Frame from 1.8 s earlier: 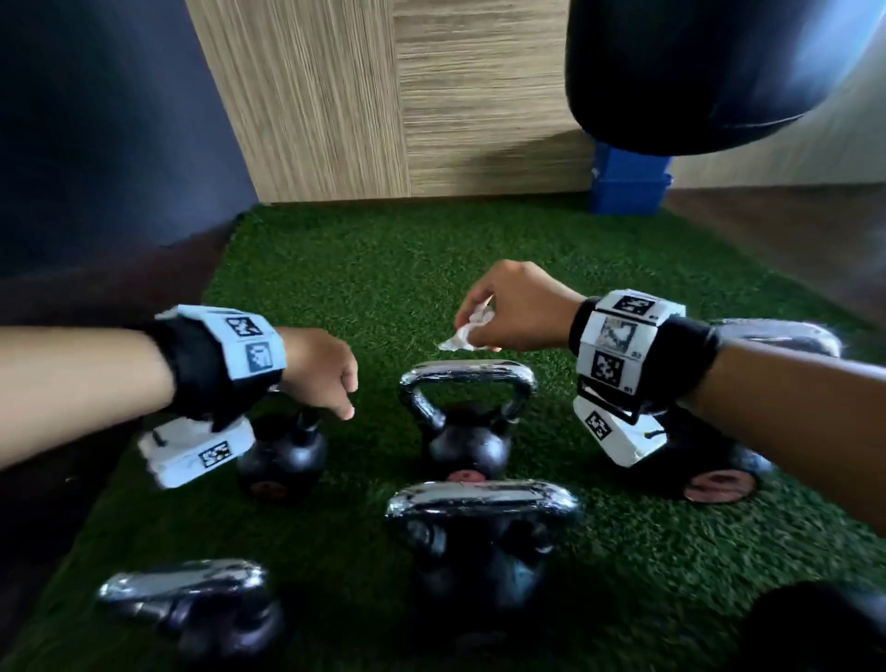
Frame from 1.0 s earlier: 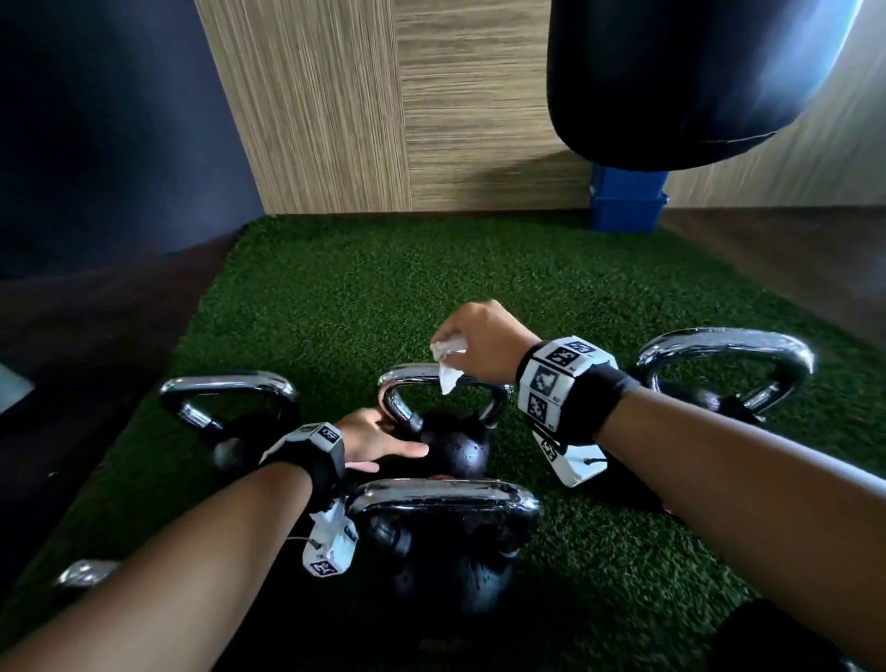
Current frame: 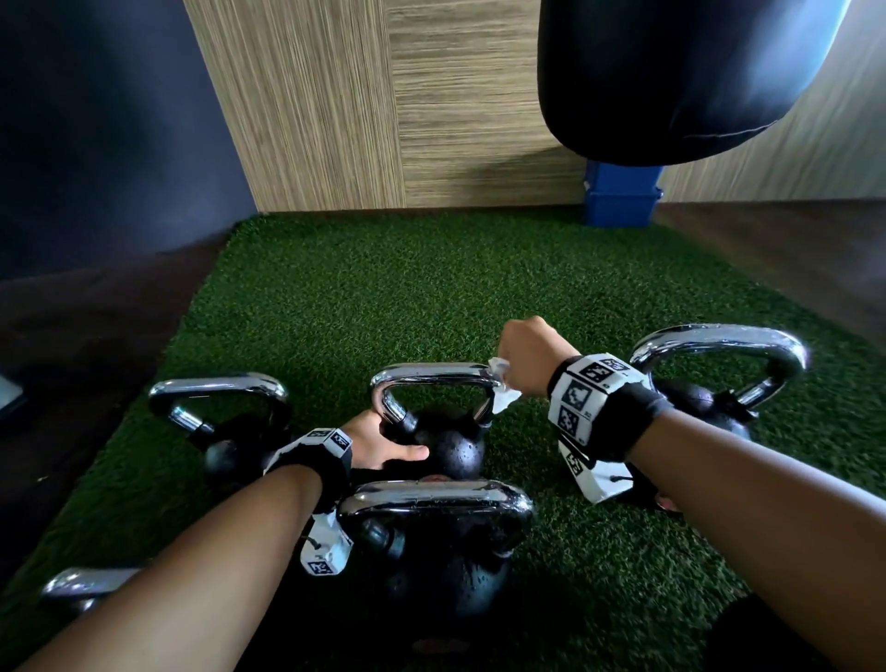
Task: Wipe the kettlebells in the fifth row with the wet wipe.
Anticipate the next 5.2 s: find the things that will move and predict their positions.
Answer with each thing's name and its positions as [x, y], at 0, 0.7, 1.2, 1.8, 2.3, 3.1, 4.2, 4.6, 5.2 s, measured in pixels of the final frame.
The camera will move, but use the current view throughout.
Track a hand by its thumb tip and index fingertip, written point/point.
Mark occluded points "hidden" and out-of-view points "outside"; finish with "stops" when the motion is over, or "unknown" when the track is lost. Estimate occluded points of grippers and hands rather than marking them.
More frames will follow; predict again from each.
white wet wipe: [501, 385] [512, 394] [444, 334] [439, 336] [436, 371] [370, 383] [427, 398] [425, 386] [423, 356]
left hand: [432, 449]/[405, 442] [359, 402]/[368, 401] [430, 302]/[434, 326] [435, 332]/[429, 317] [423, 366]/[427, 351] [359, 395]/[363, 375] [435, 382]/[429, 378] [428, 402]/[427, 395] [422, 364]/[426, 352]
right hand: [506, 362]/[515, 371] [515, 396]/[517, 397] [448, 340]/[459, 304] [518, 365]/[506, 347] [463, 436]/[474, 409] [467, 438]/[479, 425] [496, 454]/[475, 462] [468, 444]/[466, 426] [465, 437]/[462, 416]

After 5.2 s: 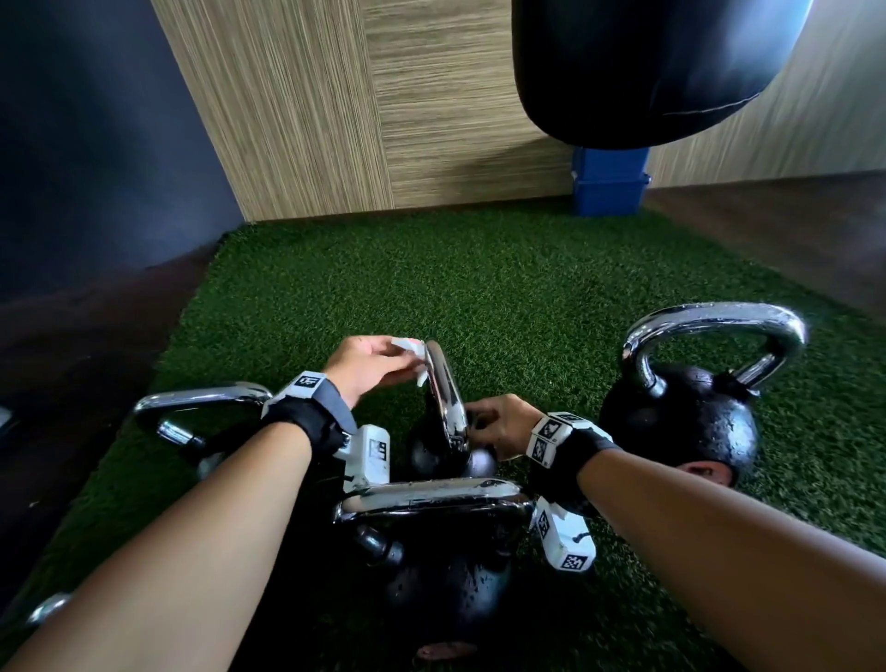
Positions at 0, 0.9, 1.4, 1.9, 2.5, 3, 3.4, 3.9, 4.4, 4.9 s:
white wet wipe: [414, 355] [435, 429] [434, 461] [402, 334] [465, 338] [479, 372] [460, 386] [456, 374] [447, 334] [425, 338]
left hand: [413, 363]/[417, 350] [440, 438]/[434, 418] [431, 462]/[436, 454] [403, 343]/[405, 321] [429, 483]/[423, 397] [462, 470]/[456, 433] unknown
right hand: [462, 434]/[458, 413] [458, 437]/[454, 417] [456, 437]/[453, 422] [428, 339]/[417, 327] [466, 341]/[467, 337] [479, 373]/[486, 369] [457, 391]/[463, 383] [447, 378]/[457, 372] [445, 344]/[443, 333] [432, 343]/[435, 335]

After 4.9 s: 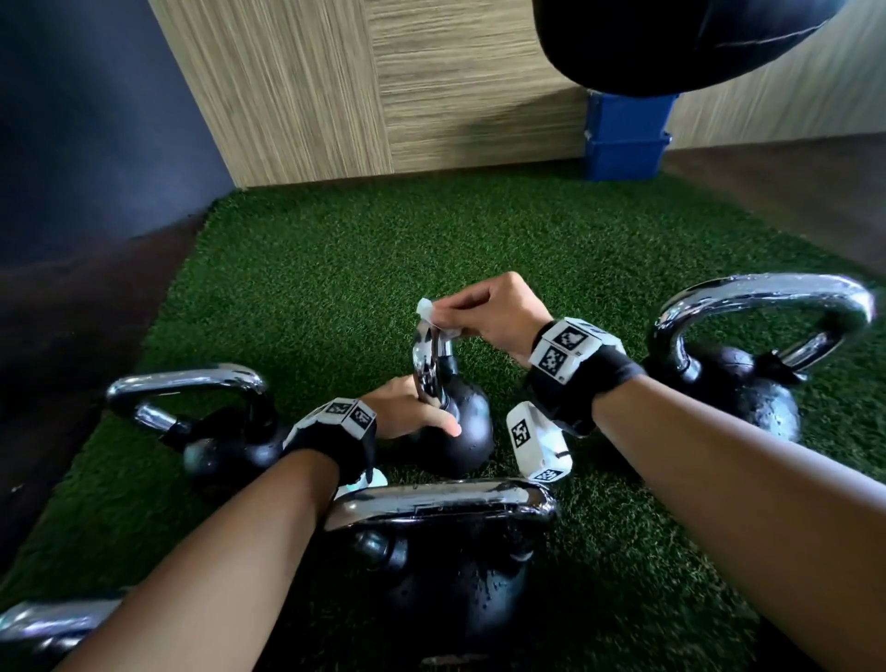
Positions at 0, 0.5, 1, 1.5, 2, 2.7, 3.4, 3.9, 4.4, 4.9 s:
white wet wipe: [431, 314] [428, 367] [440, 403] [450, 424] [441, 417] [421, 369] [452, 372] [461, 349] [472, 366] [475, 351]
left hand: [463, 431]/[449, 429] [451, 417]/[428, 421] [453, 441]/[447, 434] [448, 465]/[455, 433] [442, 468]/[454, 450] [442, 465]/[463, 454] [446, 467]/[472, 445] [444, 468]/[449, 444] [391, 369]/[407, 384] [437, 413]/[397, 367]
right hand: [439, 320]/[442, 311] [429, 375]/[436, 357] [437, 401]/[428, 384] [447, 425]/[438, 421] [442, 416]/[427, 411] [444, 386]/[433, 380] [448, 355]/[461, 351] [464, 343]/[461, 342] [473, 370]/[479, 357] [481, 331]/[460, 331]

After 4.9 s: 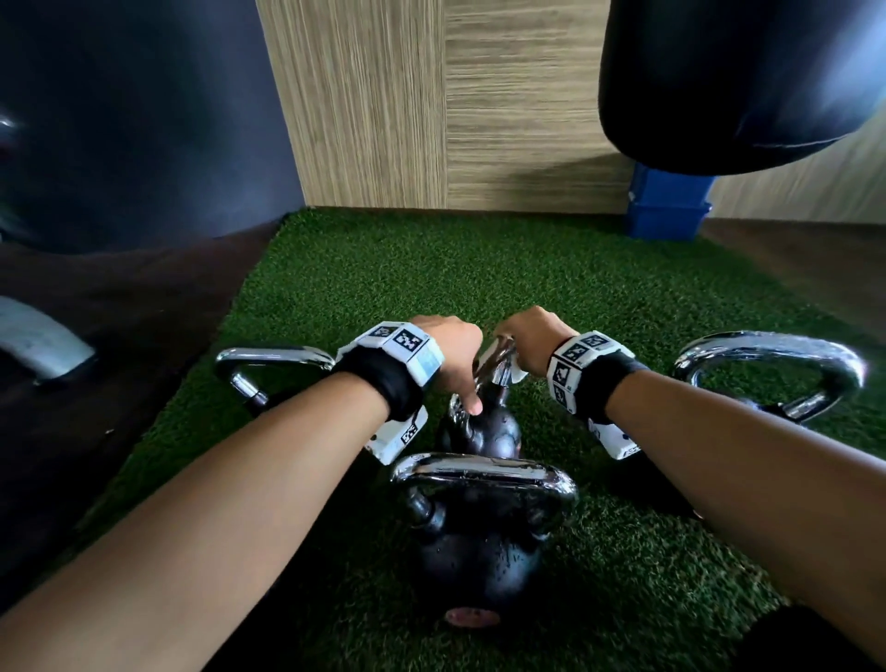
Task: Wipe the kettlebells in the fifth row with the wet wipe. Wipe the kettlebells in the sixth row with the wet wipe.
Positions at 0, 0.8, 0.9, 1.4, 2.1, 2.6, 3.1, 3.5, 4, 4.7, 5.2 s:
white wet wipe: [515, 366] [544, 387] [533, 392] [489, 477] [561, 489] [579, 503] [570, 530] [582, 467] [476, 417] [505, 470] [409, 457]
left hand: [481, 409]/[454, 367] [381, 383]/[432, 364] [350, 437]/[407, 423] [472, 585]/[458, 492] [466, 581]/[449, 490] [466, 584]/[453, 498] [473, 590]/[469, 525] [386, 534]/[408, 508] [460, 391]/[481, 383] [507, 475]/[518, 452] [406, 462]/[411, 438]
right hand: [523, 350]/[504, 348] [537, 404]/[548, 388] [519, 400]/[520, 385] [474, 467]/[472, 451] [574, 456]/[564, 468] [578, 497]/[578, 474] [559, 540]/[583, 523] [578, 478]/[570, 454] [481, 426]/[496, 380] [523, 561]/[525, 519] [508, 539]/[521, 510]

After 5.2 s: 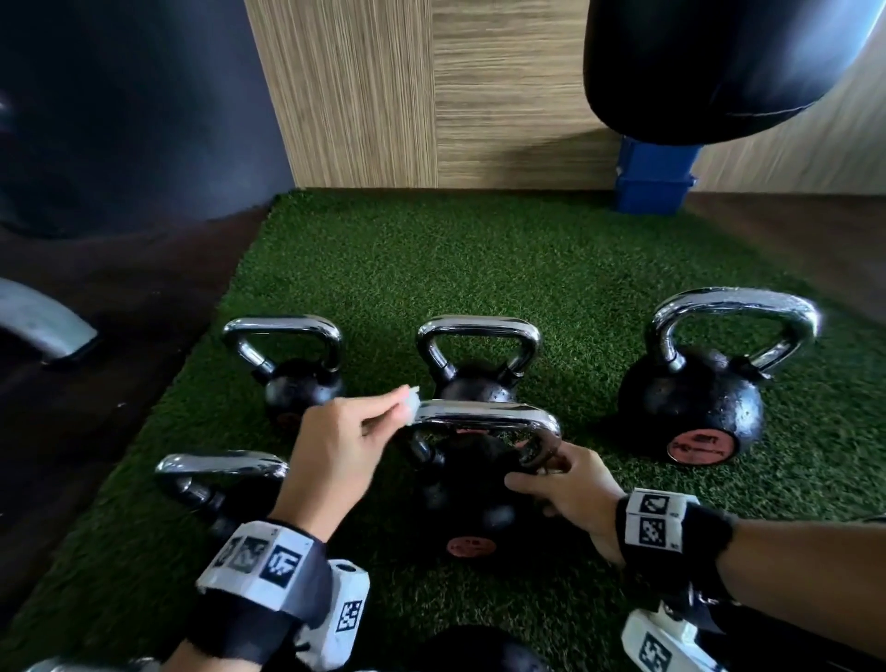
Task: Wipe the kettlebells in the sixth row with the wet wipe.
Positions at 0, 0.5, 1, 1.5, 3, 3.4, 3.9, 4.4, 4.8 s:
white wet wipe: [411, 403] [398, 457] [415, 450] [463, 411] [469, 436] [475, 486] [467, 498] [468, 369] [471, 374]
left hand: [409, 408]/[412, 387] [391, 449]/[398, 433] [421, 446]/[422, 437] [469, 406]/[468, 394] [479, 442]/[472, 432] [485, 505]/[475, 476] [483, 516]/[479, 484] [468, 365]/[468, 364] [469, 363]/[443, 352]
right hand: [502, 477]/[513, 452] [505, 482]/[510, 450] [538, 526]/[524, 487] [505, 505]/[519, 510] [465, 481]/[477, 425] [477, 479]/[488, 422] [481, 480]/[478, 458] [483, 375]/[478, 336] [472, 380]/[472, 359]

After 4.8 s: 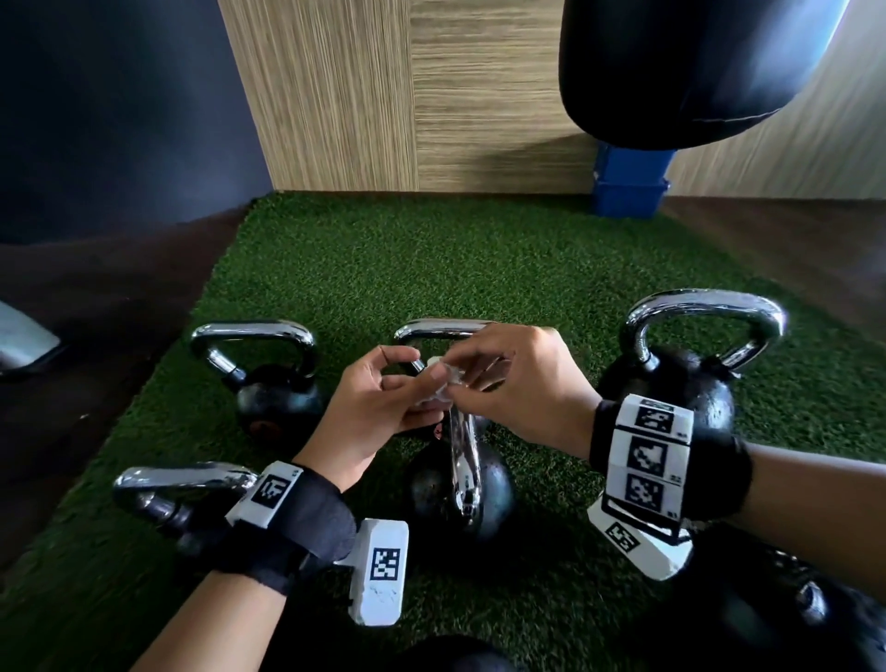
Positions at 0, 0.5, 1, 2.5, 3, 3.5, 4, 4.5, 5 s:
white wet wipe: [444, 378] [502, 401] [480, 417] [449, 397] [455, 441] [469, 489] [467, 485] [440, 452] [469, 441]
medium black kettlebell with chrome handle: [461, 475] [462, 476] [459, 469] [456, 456] [455, 453] [455, 454] [454, 463] stops
left hand: [441, 368]/[417, 357] [490, 569]/[472, 427] [470, 540]/[479, 432] [461, 518]/[470, 434] [465, 514]/[486, 454] [459, 521]/[487, 468] [457, 537]/[479, 476] [449, 558]/[468, 473] [457, 540]/[477, 436]
right hand: [444, 385]/[444, 364] [505, 404]/[513, 396] [475, 411]/[480, 401] [463, 414]/[451, 399] [452, 454]/[466, 436] [462, 477]/[464, 461] [463, 480]/[458, 481] [454, 460]/[434, 453] [467, 434]/[463, 419]

